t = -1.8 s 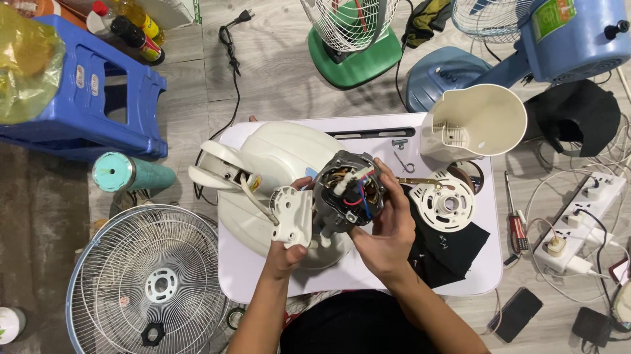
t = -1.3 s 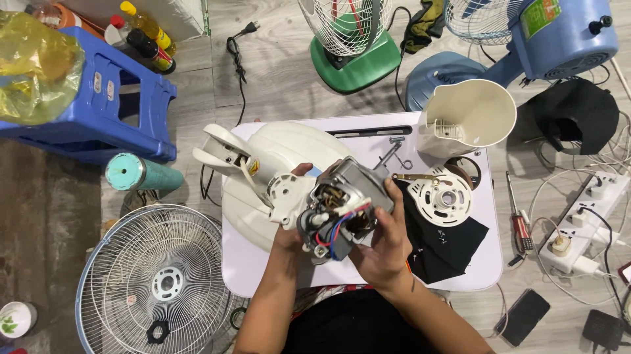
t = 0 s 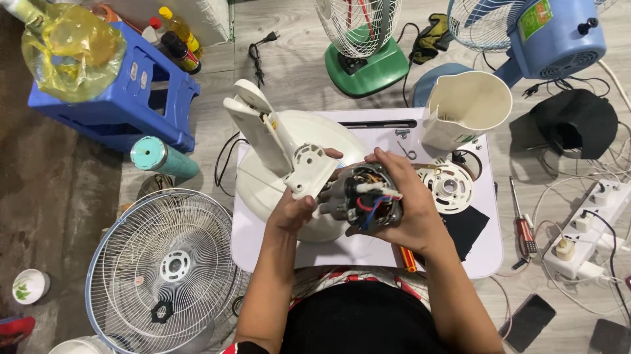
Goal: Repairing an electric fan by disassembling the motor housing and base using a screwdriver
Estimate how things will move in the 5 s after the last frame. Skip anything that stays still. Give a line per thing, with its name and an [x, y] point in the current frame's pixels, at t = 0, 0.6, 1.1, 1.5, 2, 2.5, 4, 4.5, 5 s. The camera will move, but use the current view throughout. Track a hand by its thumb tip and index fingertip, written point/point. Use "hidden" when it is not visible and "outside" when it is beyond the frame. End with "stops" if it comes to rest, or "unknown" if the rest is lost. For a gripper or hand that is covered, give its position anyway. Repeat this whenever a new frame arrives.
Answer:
fan motor with wires: [363, 198] [360, 206] [345, 203] [347, 198] [328, 208] [315, 214] [292, 215] [289, 212] [283, 204]
left hand: [308, 203]/[336, 149] [308, 205]/[328, 164] [299, 217]/[296, 186] [305, 224]/[296, 184] [302, 232]/[277, 168] [278, 192]/[268, 159] [258, 236]/[230, 224] [300, 234]/[257, 186] [285, 195]/[277, 182]
right hand: [349, 225]/[375, 149] [331, 248]/[381, 167] [312, 246]/[355, 184] [320, 238]/[351, 197] [341, 210]/[323, 199] [314, 226]/[306, 210] [396, 225]/[399, 256] [334, 170]/[330, 144] [280, 175]/[266, 121]

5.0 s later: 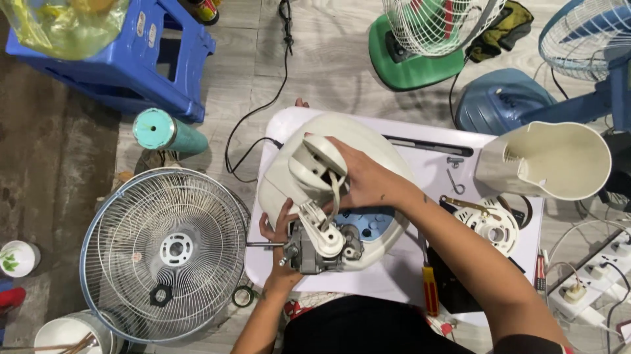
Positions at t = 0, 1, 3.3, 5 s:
fan motor with wires: [317, 246] hidden [301, 205] hidden
white fan base with stand: [333, 187] [328, 162] [335, 157] [318, 170]
black and yellow glove: [501, 31] [501, 31] [432, 77] [366, 94]
right hand: [318, 212]/[310, 144] [318, 157]/[304, 100] [384, 62]/[389, 62] [279, 152]/[300, 96]

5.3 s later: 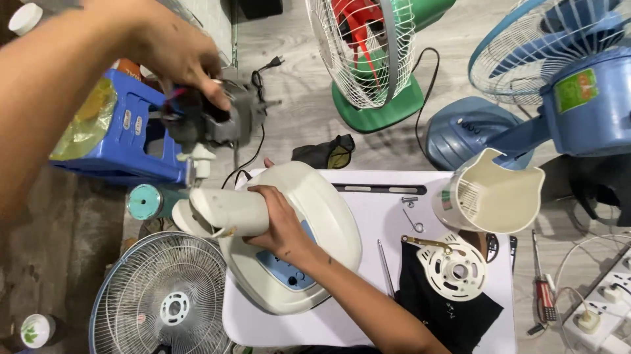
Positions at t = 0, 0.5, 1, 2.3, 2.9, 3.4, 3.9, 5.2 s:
fan motor with wires: [212, 116] [229, 148] [244, 165] [246, 148] [298, 144] [310, 141] [334, 148] hidden
white fan base with stand: [291, 238] [289, 242] [289, 247] [286, 246] [242, 267] [236, 244] [261, 220] [309, 189]
left hand: [222, 107]/[202, 99] [239, 133]/[220, 144] [256, 142]/[222, 159] [240, 286]/[221, 250] [172, 142]/[202, 125] [143, 200]/[177, 177] [168, 177]/[196, 176] [228, 216]/[215, 194]
right hand: [242, 242]/[248, 191] [239, 240]/[261, 198] [242, 244]/[259, 198] [237, 231]/[249, 177] [215, 200]/[252, 161] [243, 171]/[262, 158] [267, 161]/[272, 169] [396, 226]/[411, 198]

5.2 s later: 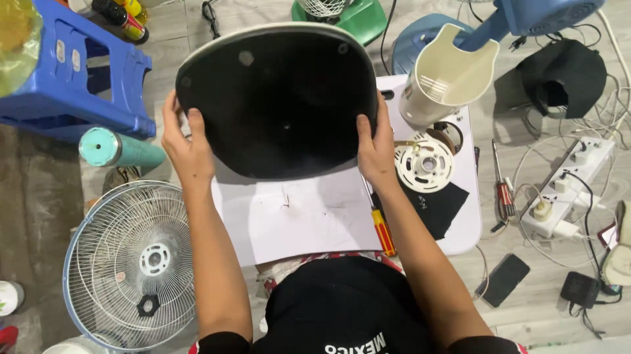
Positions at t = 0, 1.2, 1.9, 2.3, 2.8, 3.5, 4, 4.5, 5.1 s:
white fan base with stand: [278, 101] [274, 90] [287, 102] [281, 100] [299, 102] [303, 104] [303, 101] [297, 100] [299, 105]
yellow and red screwdriver: [377, 211] [377, 211] [388, 199] [390, 197] [335, 197] [336, 187] [326, 176] [338, 194] [331, 201]
small black rubber foot: hidden [226, 146] hidden hidden [252, 156] hidden hidden [268, 159] [278, 169]
left hand: [195, 109]/[179, 90] [213, 152]/[152, 138] [258, 139]/[225, 114] [250, 138]/[223, 118] [250, 134]/[231, 110] [258, 135]/[233, 110] [254, 132]/[235, 109] [250, 131]/[232, 108] [261, 128]/[230, 105]
right hand: [364, 113]/[376, 85] [343, 121]/[362, 71] [372, 249]/[381, 211] [392, 236]/[389, 202] [333, 232]/[322, 206] [315, 223]/[303, 199] [303, 219]/[294, 192] [326, 223]/[316, 200] [313, 233]/[307, 203]

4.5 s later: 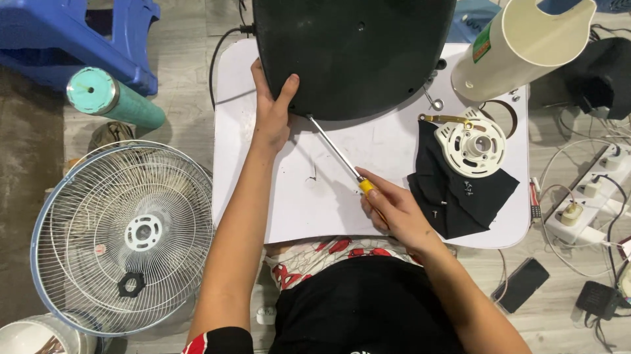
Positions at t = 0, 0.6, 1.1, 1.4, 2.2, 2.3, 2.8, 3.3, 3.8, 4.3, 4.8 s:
white fan base with stand: [353, 49] [355, 55] [354, 59] [353, 58] [329, 50] [326, 49] [321, 45] [318, 43] [334, 38] stops
yellow and red screwdriver: [359, 178] [352, 179] [349, 185] [369, 181] [315, 144] [323, 153] [465, 102] [476, 116] outside outside outside
small black rubber foot: [309, 116] [362, 106] [411, 97] [443, 91] stops
left hand: [296, 79]/[274, 53] [308, 77]/[276, 46] [303, 80]/[278, 52] [301, 82]/[277, 53] [269, 62]/[261, 57] [270, 60]/[262, 55] [268, 52]/[263, 53] [274, 63]/[246, 51] [292, 79]/[261, 52] [296, 78]/[254, 44] [298, 79]/[254, 38]
right hand: [369, 193]/[355, 170] [356, 201]/[350, 169] [355, 206]/[345, 176] [380, 200]/[364, 177] [323, 150]/[322, 146] [330, 160]/[329, 152] [466, 118]/[469, 108] [477, 147]/[481, 112] [410, 29]/outside outside outside

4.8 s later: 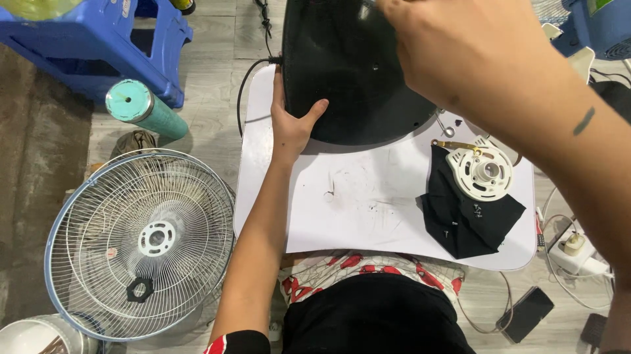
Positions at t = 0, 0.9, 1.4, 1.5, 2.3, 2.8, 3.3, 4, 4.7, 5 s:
white fan base with stand: [367, 67] [377, 54] [363, 66] [361, 63] [374, 57] [372, 55] [367, 59] [371, 51] [362, 59] [363, 65]
yellow and red screwdriver: [376, 36] [367, 58] [376, 26] [379, 19] [362, 72] [367, 58] [362, 61] [355, 64] [377, 140] [367, 175]
left hand: [327, 101]/[289, 62] [330, 102]/[296, 60] [327, 101]/[291, 59] [325, 100]/[289, 59] [325, 99]/[287, 59] [327, 99]/[290, 58] [327, 99]/[286, 58] [320, 100]/[284, 62] [319, 98]/[270, 65] [322, 100]/[306, 76]
right hand: [408, 23]/[398, 14] [374, 86]/[371, 44] unknown

